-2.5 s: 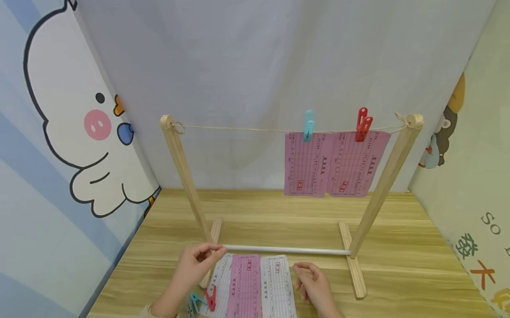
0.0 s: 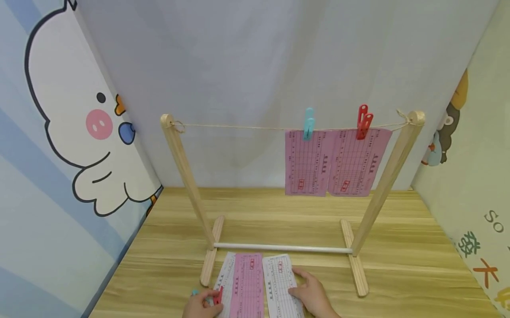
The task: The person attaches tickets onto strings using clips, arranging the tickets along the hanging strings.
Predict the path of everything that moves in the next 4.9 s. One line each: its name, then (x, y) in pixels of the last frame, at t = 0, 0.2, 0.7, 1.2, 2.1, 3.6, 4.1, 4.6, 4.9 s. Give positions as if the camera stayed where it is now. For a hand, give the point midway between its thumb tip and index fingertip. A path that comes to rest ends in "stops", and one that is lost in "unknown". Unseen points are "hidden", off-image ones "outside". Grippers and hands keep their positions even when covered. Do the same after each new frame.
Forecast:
white paper ticket: (281, 287) (282, 287) (282, 287) (284, 284) (281, 283) (271, 255) (272, 251) (270, 247) (270, 247)
red plastic clip: (218, 296) (218, 294) (217, 291) (213, 287) (229, 263) (237, 229) (240, 208) (239, 196) (238, 194)
left hand: (220, 290) (217, 285) (220, 286) (215, 281) (228, 253) (236, 220) (238, 200) (239, 189) (238, 185)
right hand: (285, 272) (286, 273) (286, 273) (287, 277) (286, 275) (277, 253) (279, 248) stops

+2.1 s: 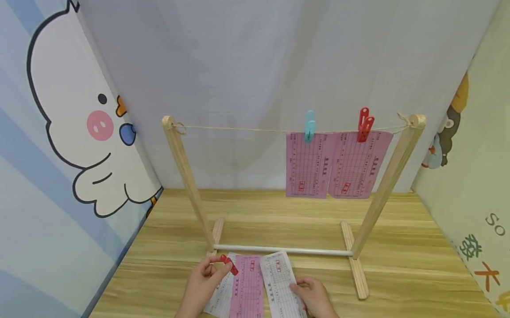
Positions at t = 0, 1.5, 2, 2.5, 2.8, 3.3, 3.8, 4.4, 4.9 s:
white paper ticket: (281, 285) (272, 257) (273, 253) (270, 249) (270, 249) (271, 243) (271, 232) (270, 216) (275, 191)
red plastic clip: (229, 265) (238, 231) (241, 209) (240, 198) (239, 196) (245, 178) (247, 153) (258, 118) (264, 113)
left hand: (228, 255) (237, 221) (239, 202) (240, 191) (238, 187) (242, 172) (246, 147) (254, 111) (261, 107)
right hand: (286, 277) (277, 255) (279, 250) (277, 247) (278, 247) (278, 243) (278, 233) (279, 217) (283, 195)

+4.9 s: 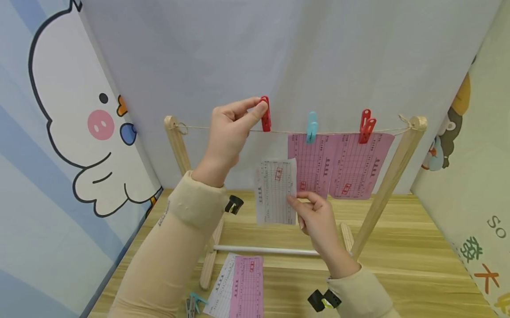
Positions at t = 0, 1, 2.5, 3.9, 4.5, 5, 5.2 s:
white paper ticket: (276, 192) (274, 169) (268, 169) stops
red plastic clip: (265, 114) (268, 123) (265, 126) stops
left hand: (263, 107) (265, 115) (265, 120) (250, 155) (225, 184) (207, 204) (205, 214)
right hand: (284, 196) (281, 176) (278, 174) (284, 206) (285, 232) (282, 245) (282, 250)

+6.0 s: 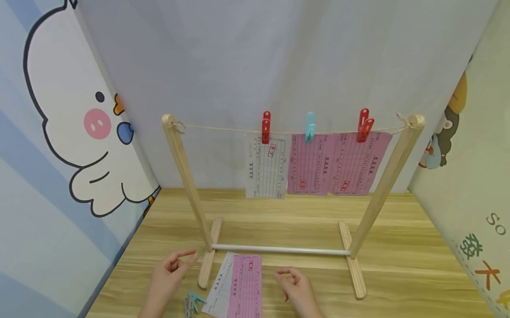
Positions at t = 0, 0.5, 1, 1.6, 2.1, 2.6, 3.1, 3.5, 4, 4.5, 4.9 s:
pink paper ticket: (245, 287) (245, 287) (245, 287) (245, 287) (246, 287) (250, 288) (259, 288) (263, 288) (265, 287) (270, 285) (274, 282)
light blue plastic clip: (196, 299) (196, 299) (196, 299) (197, 300) (197, 301) (199, 299) (197, 290) (197, 283) (200, 279) (203, 275) (209, 273)
left hand: (198, 246) (199, 267) (202, 284) (204, 297) (205, 297) (206, 296) (206, 285) (202, 275) (204, 271) (207, 267) (210, 261)
right hand: (271, 266) (266, 274) (260, 273) (253, 276) (253, 283) (256, 283) (265, 285) (270, 281) (270, 276) (274, 278) (277, 278)

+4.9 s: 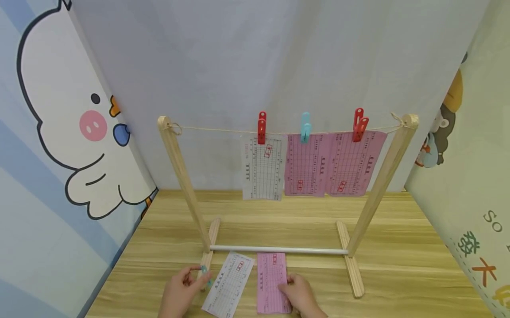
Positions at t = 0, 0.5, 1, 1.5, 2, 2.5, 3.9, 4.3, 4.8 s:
pink paper ticket: (273, 283) (271, 281) (261, 283) (256, 269) (252, 256) (247, 243) (242, 204) (239, 185) (232, 173)
light blue plastic clip: (206, 275) (205, 267) (207, 258) (203, 243) (204, 231) (209, 214) (217, 150) (217, 129) (219, 118)
left hand: (208, 262) (208, 256) (209, 247) (206, 236) (207, 220) (210, 205) (216, 145) (216, 120) (220, 106)
right hand: (275, 278) (273, 275) (266, 278) (264, 266) (261, 254) (257, 245) (254, 209) (251, 193) (245, 181)

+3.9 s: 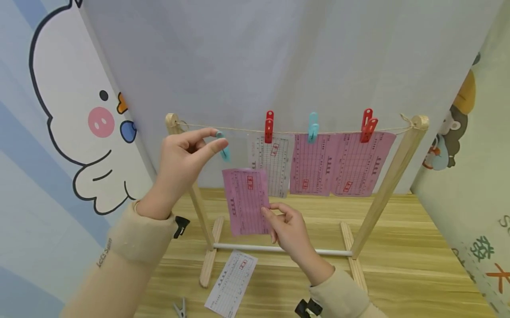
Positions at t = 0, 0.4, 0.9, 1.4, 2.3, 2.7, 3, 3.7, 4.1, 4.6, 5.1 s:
pink paper ticket: (247, 202) (244, 184) (238, 171) (237, 166) stops
light blue plastic clip: (224, 148) (225, 127) (227, 115) (229, 122) stops
left hand: (223, 143) (224, 118) (228, 104) (231, 111) (232, 116) (232, 118) (232, 118) (232, 118) (226, 119) (215, 138) (213, 166)
right hand: (258, 208) (256, 191) (251, 179) (249, 175) (247, 175) (247, 176) (248, 177) (248, 176) (255, 176) (268, 186) (267, 204)

